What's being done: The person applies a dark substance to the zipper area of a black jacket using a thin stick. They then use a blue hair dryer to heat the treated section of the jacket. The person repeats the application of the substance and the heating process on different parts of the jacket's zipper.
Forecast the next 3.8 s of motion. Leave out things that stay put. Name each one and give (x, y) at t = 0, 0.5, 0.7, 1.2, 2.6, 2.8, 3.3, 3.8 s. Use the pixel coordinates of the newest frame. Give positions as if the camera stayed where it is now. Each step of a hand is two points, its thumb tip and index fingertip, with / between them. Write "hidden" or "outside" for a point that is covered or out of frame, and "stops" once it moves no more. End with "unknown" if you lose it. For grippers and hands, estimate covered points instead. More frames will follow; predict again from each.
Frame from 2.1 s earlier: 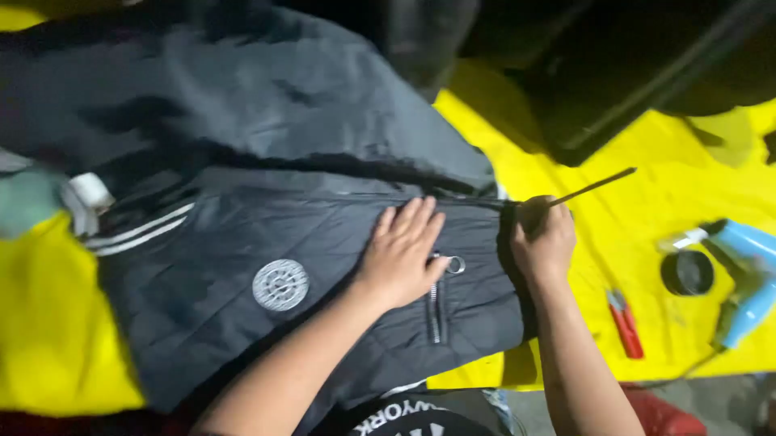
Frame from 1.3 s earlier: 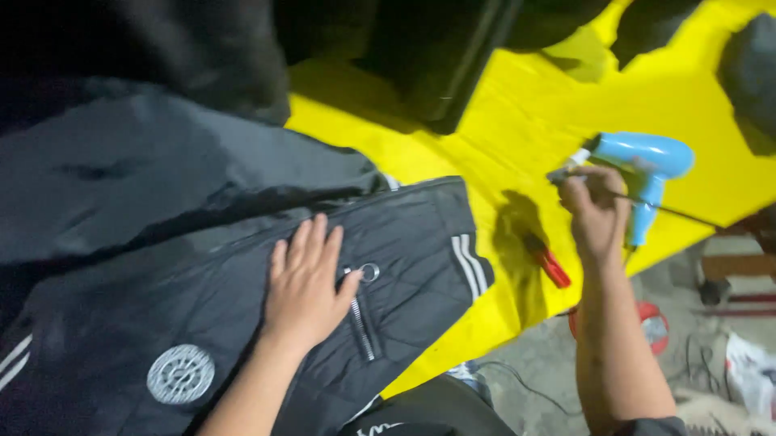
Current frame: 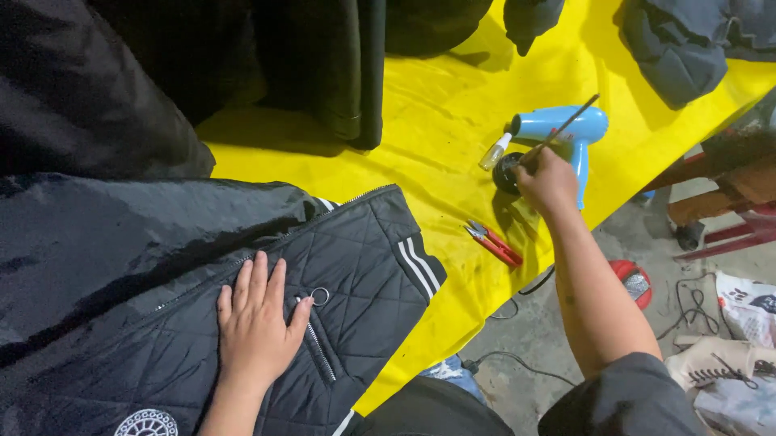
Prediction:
thin stick with a dark swab tip: (554, 133) (527, 148) (364, 192) (341, 268) (378, 307) (358, 280) (353, 274) (351, 281)
left hand: (308, 300)/(281, 263) (291, 296)/(286, 267) (276, 296)/(279, 284) (278, 307)/(279, 284) (250, 309)/(249, 276) (255, 305)/(252, 272) (280, 304)/(284, 279) (277, 306)/(283, 280)
right hand: (517, 166)/(523, 165) (465, 170)/(466, 168) (321, 271)/(325, 257) (319, 342)/(325, 331) (320, 361)/(325, 356) (314, 324)/(315, 321) (317, 318)/(316, 312) (309, 325)/(312, 323)

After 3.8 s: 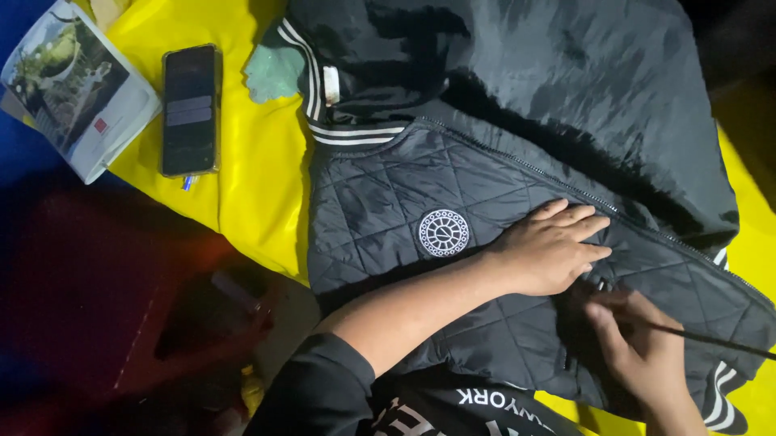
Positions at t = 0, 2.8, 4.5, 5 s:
thin stick with a dark swab tip: (691, 335) outside outside (775, 343)
right hand: (591, 308)/(590, 308) outside outside outside

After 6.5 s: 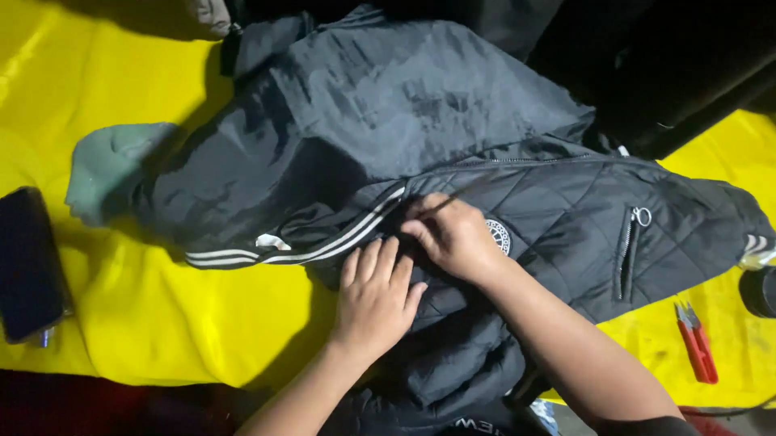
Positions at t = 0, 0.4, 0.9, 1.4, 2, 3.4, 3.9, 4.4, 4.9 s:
black quilted jacket with white-striped trim: (436, 182) (426, 179) (426, 179) (426, 179) (426, 179) (434, 190) (430, 195) (420, 185) (420, 192)
thin stick with a dark swab tip: (555, 174) (518, 138) (453, 169) (456, 143) (451, 153) (502, 136) (451, 176) (396, 219) hidden
left hand: (423, 284)/(409, 259) (415, 287)/(402, 262) (414, 299)/(404, 265) (414, 296)/(407, 263) (419, 288)/(405, 263) (353, 232)/(346, 226) (366, 262)/(354, 219) (365, 258)/(355, 226) (364, 255)/(356, 219)
right hand: (400, 225)/(410, 217) (451, 173)/(456, 174) (419, 184)/(430, 182) (419, 175)/(431, 173) (403, 183)/(417, 179) (438, 166)/(443, 168) (369, 249)/(376, 238) (367, 241)/(377, 230) (361, 241)/(370, 228)

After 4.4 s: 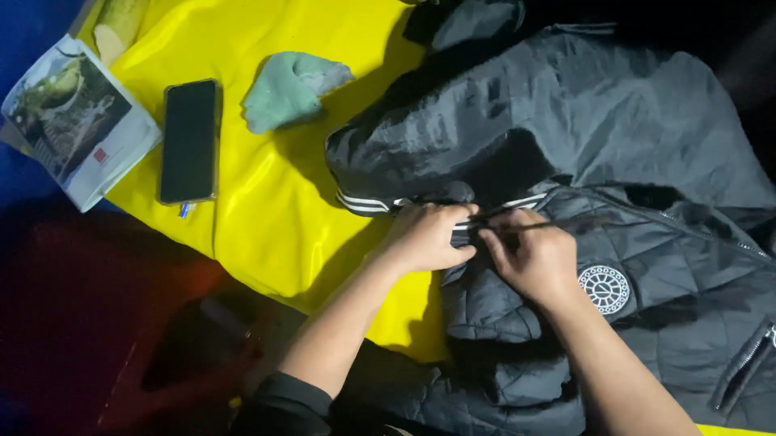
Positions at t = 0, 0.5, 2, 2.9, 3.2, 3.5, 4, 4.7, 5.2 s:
black quilted jacket with white-striped trim: (558, 200) (556, 206) (570, 213) (644, 106) (660, 151) (509, 190) (554, 198) (541, 181) (541, 181)
thin stick with a dark swab tip: (564, 223) hidden hidden hidden hidden outside outside stops
left hand: (474, 248)/(474, 215) (475, 245)/(477, 208) (474, 241)/(475, 194) unknown
right hand: (478, 233)/(492, 226) (478, 230)/(489, 222) (733, 282)/(716, 281) outside outside outside (581, 339)/(636, 284) outside outside

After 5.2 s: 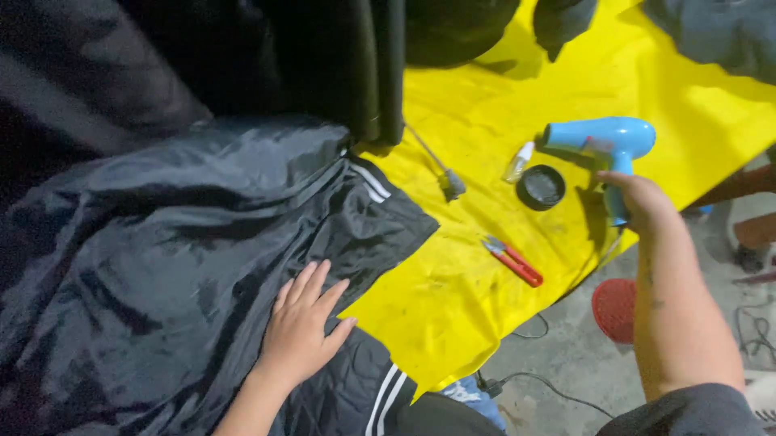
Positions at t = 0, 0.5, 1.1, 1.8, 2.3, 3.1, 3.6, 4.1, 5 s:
black quilted jacket with white-striped trim: (182, 279) (182, 279) (182, 279) (182, 279) (182, 279) (182, 279) (182, 279) (182, 279) (159, 322)
blue hair dryer: (609, 142) (478, 216) (418, 238) (453, 202) (452, 231) (384, 277) (411, 237) (344, 314) (249, 406)
left hand: (354, 318)/(347, 283) (410, 272)/(401, 251) (350, 298)/(357, 267) (344, 290)/(357, 266) (337, 287)/(352, 268) (296, 338)/(299, 312) (283, 339)/(289, 312) (255, 359)/(267, 327) outside
right hand: (597, 175)/(601, 183) (488, 278)/(507, 239) (439, 297)/(452, 267) (461, 263)/(484, 231) (480, 291)/(492, 255) (428, 330)/(438, 305) (442, 296)/(465, 254) (401, 360)/(400, 327) (319, 429)/(310, 372)

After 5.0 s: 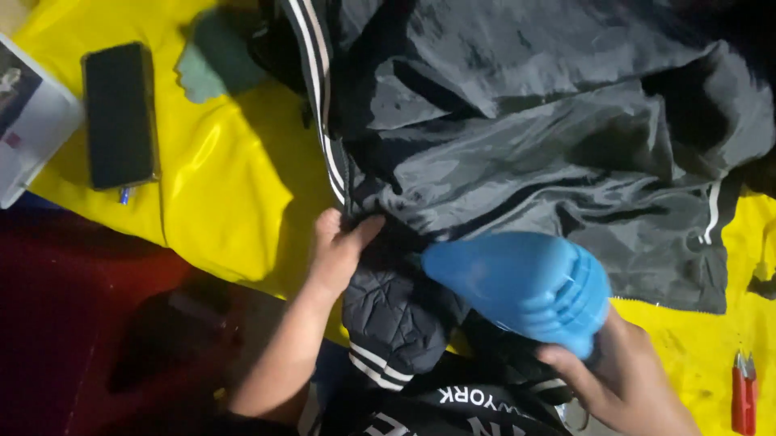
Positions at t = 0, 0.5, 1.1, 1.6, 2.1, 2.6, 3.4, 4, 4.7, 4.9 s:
black quilted jacket with white-striped trim: (521, 157) (508, 148) (514, 148) (520, 152) stops
blue hair dryer: (527, 285) (533, 272) (556, 277) (603, 268) (595, 289) (596, 293) (719, 331) outside outside (731, 353)
left hand: (381, 220)/(376, 221) (353, 200)/(369, 203) (355, 212)/(368, 234) (397, 243)/(396, 247) (448, 262)/(457, 227) (484, 280)/(491, 262) (530, 289)/(532, 275) (627, 307)/(636, 301) (559, 268)/(582, 281) (560, 271)/(581, 291)
right hand: (540, 352)/(555, 303) (537, 339)/(562, 319) (553, 345)/(580, 316) (600, 336)/(625, 311) (603, 363)/(617, 341) (613, 365)/(627, 335) (713, 402)/(731, 364) outside (770, 412)/outside (729, 428)/(742, 407)

